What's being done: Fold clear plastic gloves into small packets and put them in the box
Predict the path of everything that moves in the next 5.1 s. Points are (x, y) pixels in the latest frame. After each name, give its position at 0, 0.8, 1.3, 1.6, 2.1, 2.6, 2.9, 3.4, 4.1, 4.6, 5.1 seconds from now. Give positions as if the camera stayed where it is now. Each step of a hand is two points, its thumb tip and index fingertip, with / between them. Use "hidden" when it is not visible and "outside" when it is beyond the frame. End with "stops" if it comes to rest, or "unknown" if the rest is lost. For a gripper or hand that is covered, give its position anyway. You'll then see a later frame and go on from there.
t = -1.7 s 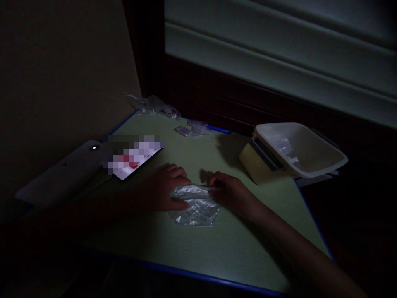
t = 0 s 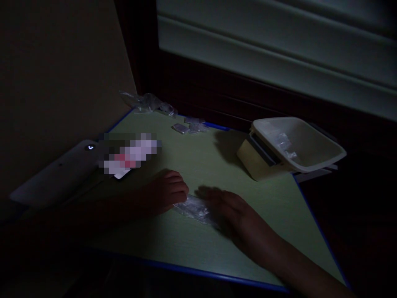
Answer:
clear plastic glove: (195, 209) (185, 204) (197, 203) (197, 193) (196, 201) (197, 199) (197, 194) (199, 194) (204, 193) (203, 196) (200, 196)
left hand: (179, 196)/(182, 204) (166, 231)/(183, 210) (166, 240)/(183, 211) (180, 250)/(188, 212) (185, 207)/(190, 208) (188, 210)/(187, 214) (190, 211)/(189, 213) (189, 205)/(186, 208) (193, 210)/(197, 209) (192, 213)/(200, 202) (190, 202)/(194, 202)
right hand: (223, 216)/(201, 199) (192, 247)/(188, 205) (216, 231)/(212, 201) (210, 219)/(197, 208) (210, 214)/(201, 208) (203, 221)/(199, 206) (196, 237)/(197, 210) (204, 208)/(205, 208) (205, 214)/(200, 210) (206, 216)/(201, 209) (199, 222)/(198, 207)

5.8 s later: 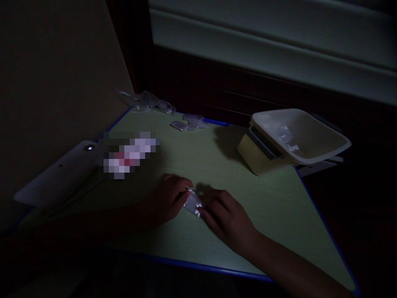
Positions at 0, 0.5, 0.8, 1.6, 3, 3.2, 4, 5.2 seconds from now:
clear plastic glove: (194, 203) (192, 201) (192, 202) (192, 195) (281, 135) (278, 135) hidden hidden
clear plastic glove: (179, 126) (179, 126) (179, 126) (179, 126) (179, 126) (179, 126) (179, 126) (183, 163)
left hand: (189, 191)/(193, 190) (189, 207)/(183, 209) (183, 203)/(184, 204) (183, 189)/(185, 182) (263, 159)/(280, 157) (263, 160)/(278, 158) (247, 165)/(261, 156) (179, 167)/(182, 159)
right hand: (202, 211)/(198, 202) (198, 216)/(193, 209) (200, 201)/(195, 200) (193, 191)/(197, 190) (295, 147)/(288, 145) (292, 148)/(288, 146) unknown

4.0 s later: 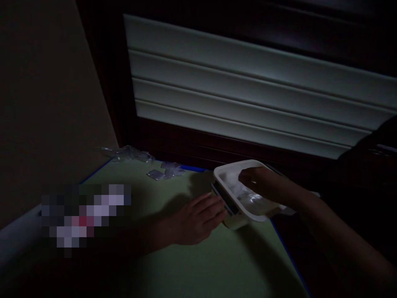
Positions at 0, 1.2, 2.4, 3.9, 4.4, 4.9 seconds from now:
clear plastic glove: (156, 175) (155, 219) (148, 253) (149, 255) (168, 238) (152, 276)
left hand: (214, 224)/(225, 213) (148, 226)/(153, 216) (141, 224)/(129, 245) unknown

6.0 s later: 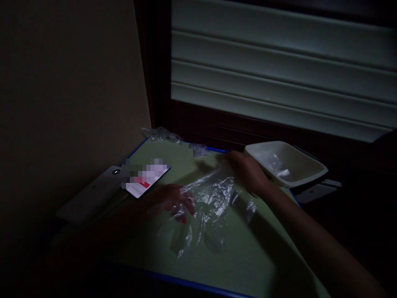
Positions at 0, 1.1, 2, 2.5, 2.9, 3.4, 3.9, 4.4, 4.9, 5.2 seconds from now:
clear plastic glove: (203, 205) (206, 210) (210, 210) (211, 205) (210, 203) (207, 203) (207, 202) (212, 202) (212, 203) (212, 199)
right hand: (228, 161)/(223, 162) (215, 195)/(214, 183) (225, 204)/(222, 192) (193, 261)/(188, 252) (206, 217)/(205, 224) (215, 204)/(209, 204) (206, 219)/(200, 215) (202, 272)/(200, 255) (202, 256)/(196, 255) (207, 222)/(202, 228)

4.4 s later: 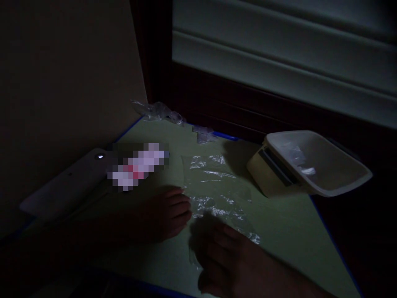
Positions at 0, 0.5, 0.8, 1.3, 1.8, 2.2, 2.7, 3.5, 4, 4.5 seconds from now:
left hand: (187, 221)/(190, 219) (188, 224)/(193, 219) (188, 226)/(191, 222) (188, 226)/(190, 224) (190, 227)/(195, 225) (188, 224)/(186, 224) (195, 237)/(197, 230) (195, 238)/(197, 232) (194, 237)/(195, 233) (195, 238)/(200, 231)
right hand: (196, 286)/(196, 263) (197, 267)/(191, 263) (208, 229)/(201, 235) (206, 197)/(199, 196) (204, 209)/(199, 206) (212, 228)/(204, 221) (211, 269)/(203, 265) (226, 219)/(218, 216) (215, 233)/(217, 224) (218, 241)/(220, 230)

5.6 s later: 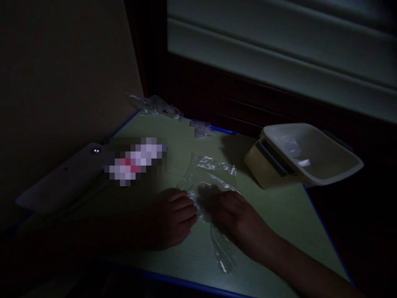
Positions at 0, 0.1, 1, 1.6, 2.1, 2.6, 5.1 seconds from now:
clear plastic glove: (209, 189) (209, 189) (214, 198) (214, 194) (211, 188) (212, 188) (216, 192)
left hand: (193, 228)/(196, 221) (193, 228)/(195, 220) (197, 239)/(198, 232) stops
right hand: (212, 212)/(203, 206) (212, 218)/(202, 211) (223, 276)/(209, 257) (221, 243)/(212, 243) (218, 211)/(212, 211) (210, 222)/(205, 221) (231, 207)/(219, 204)

